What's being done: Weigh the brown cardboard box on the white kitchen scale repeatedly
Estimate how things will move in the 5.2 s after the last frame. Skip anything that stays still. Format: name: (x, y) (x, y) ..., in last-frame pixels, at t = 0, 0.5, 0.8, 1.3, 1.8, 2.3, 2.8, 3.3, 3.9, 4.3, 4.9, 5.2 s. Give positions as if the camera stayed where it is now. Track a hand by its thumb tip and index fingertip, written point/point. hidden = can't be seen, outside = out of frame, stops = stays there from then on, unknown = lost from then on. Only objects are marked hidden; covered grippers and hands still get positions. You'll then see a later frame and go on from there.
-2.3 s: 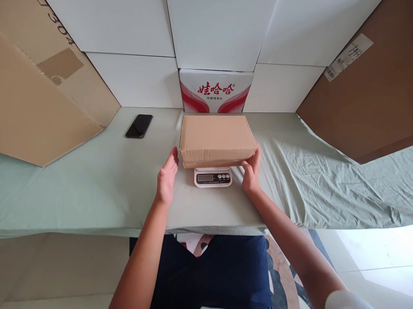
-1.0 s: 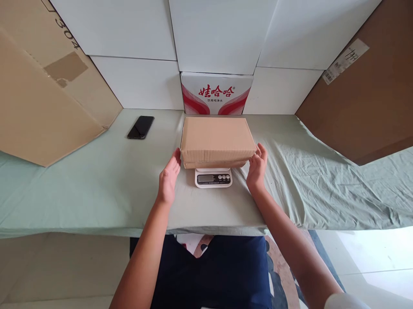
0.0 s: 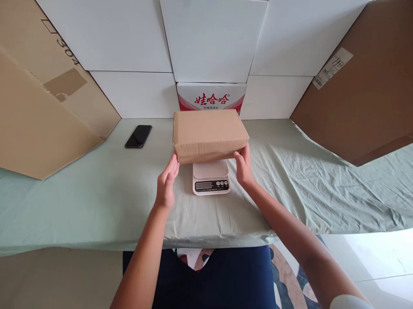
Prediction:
small brown cardboard box: (210, 136) (207, 130) (208, 130) (208, 130) (208, 130) (208, 130) (208, 127) (213, 145) stops
left hand: (170, 170)/(175, 153) (176, 143)/(182, 138) (175, 141)/(178, 134) (160, 139)/(168, 131) (177, 142)/(183, 134) (176, 142)/(183, 134) (181, 142)/(181, 133) (177, 185)/(178, 161) (174, 183)/(178, 161) stops
right hand: (235, 151)/(235, 138) (222, 139)/(228, 131) (228, 138)/(232, 130) (240, 136)/(243, 131) (235, 137)/(238, 130) (228, 140)/(229, 131) (225, 140)/(229, 124) (238, 167)/(244, 148) (240, 165)/(244, 148) stops

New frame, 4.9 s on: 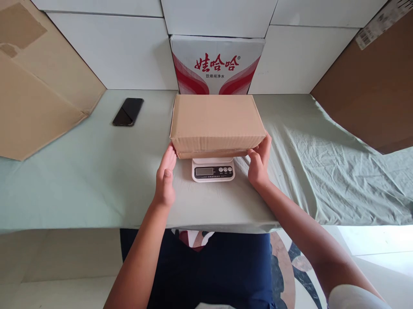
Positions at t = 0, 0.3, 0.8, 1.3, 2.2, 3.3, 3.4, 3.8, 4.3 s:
small brown cardboard box: (216, 127) (216, 127) (216, 127) (214, 94) (211, 107) (212, 103) (211, 102) (218, 115) (215, 130)
left hand: (165, 171)/(173, 143) (164, 170)/(170, 142) (167, 164)/(176, 142) (170, 118)/(180, 112) (167, 112)/(172, 109) (177, 113)/(182, 108) (177, 113)/(180, 107) (171, 147)/(176, 129) (171, 162)/(175, 142)
right hand: (250, 149)/(255, 129) (252, 148)/(258, 128) (247, 147)/(246, 132) (241, 117)/(244, 106) (237, 117)/(239, 109) (231, 119)/(233, 105) (231, 118)/(235, 102) (241, 145)/(248, 124) (244, 153)/(245, 135)

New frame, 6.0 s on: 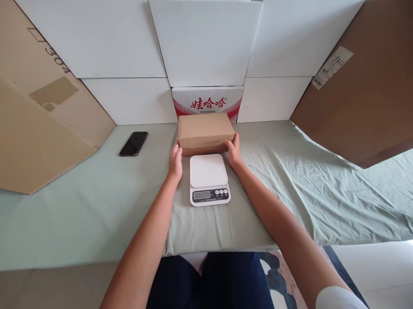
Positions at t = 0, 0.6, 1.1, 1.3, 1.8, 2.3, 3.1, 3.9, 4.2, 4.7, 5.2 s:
small brown cardboard box: (205, 135) (205, 137) (205, 136) (205, 133) (209, 154) (208, 157) stops
left hand: (181, 147)/(185, 140) (149, 144)/(151, 138) (177, 145)/(182, 140) (178, 146)/(180, 138) (172, 188)/(175, 167) (169, 190)/(172, 170) (161, 189)/(164, 167) (165, 182)/(167, 164) stops
right hand: (225, 143)/(228, 134) (252, 137)/(256, 131) (224, 144)/(222, 136) (223, 145)/(224, 132) (233, 175)/(238, 154) (232, 176)/(238, 155) (251, 162)/(255, 147) (247, 157)/(247, 149) (247, 157)/(246, 149) stops

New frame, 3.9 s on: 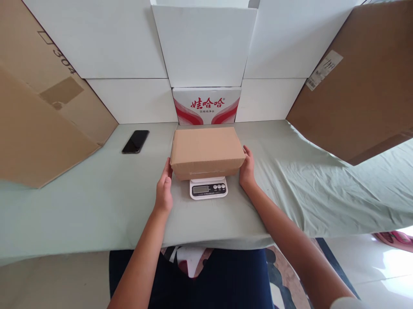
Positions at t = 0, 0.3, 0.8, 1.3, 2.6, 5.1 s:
left hand: (167, 176)/(168, 160) (168, 176)/(170, 160) (167, 175)/(169, 160) (167, 173)/(170, 160) (166, 174)/(169, 159) (142, 138)/(152, 133)
right hand: (244, 154)/(244, 146) (244, 153)/(243, 146) (244, 153)/(242, 147) (244, 153)/(240, 148) (243, 153)/(240, 149) (249, 134)/(254, 127)

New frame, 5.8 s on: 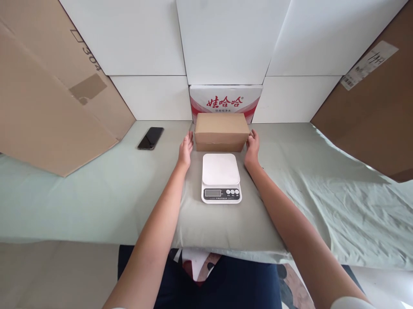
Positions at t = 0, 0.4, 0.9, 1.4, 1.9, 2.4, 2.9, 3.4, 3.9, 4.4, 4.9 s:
small brown cardboard box: (221, 132) (221, 131) (230, 144) (227, 154) stops
left hand: (184, 135)/(192, 130) (194, 139)/(200, 134) (192, 175)/(199, 156) (188, 183)/(191, 163) (187, 182)/(190, 162) (183, 181)/(183, 160) (180, 175)/(181, 156) (183, 175)/(186, 158) (182, 174)/(187, 158) (180, 172)/(185, 157) (184, 175)/(190, 160)
right hand: (250, 137)/(251, 130) (238, 141)/(239, 131) (248, 175)/(252, 158) (248, 177)/(261, 151) (248, 178)/(259, 152) (260, 174)/(267, 151) (273, 156)/(269, 147) (270, 155)/(266, 148) (270, 155)/(266, 150) (268, 158)/(260, 154) (260, 164)/(257, 156)

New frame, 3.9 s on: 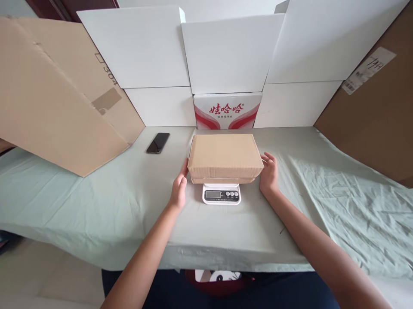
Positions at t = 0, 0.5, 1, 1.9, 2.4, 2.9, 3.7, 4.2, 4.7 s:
small brown cardboard box: (225, 159) (225, 159) (225, 159) (224, 157) (224, 136) (224, 139) (224, 139) (225, 139) (225, 158)
left hand: (184, 176)/(190, 161) (182, 174)/(188, 161) (186, 177)/(192, 163) (188, 181)/(194, 164) (197, 145)/(202, 141) (195, 145)/(206, 144) (193, 145)/(200, 141) (195, 147)/(203, 142) (185, 190)/(193, 170)
right hand: (268, 159)/(265, 154) (266, 162)/(259, 158) (258, 167)/(255, 159) (251, 173)/(253, 154) (241, 145)/(245, 132) (240, 148)/(242, 138) (241, 148)/(245, 135) (240, 147)/(242, 138) (246, 180)/(256, 159)

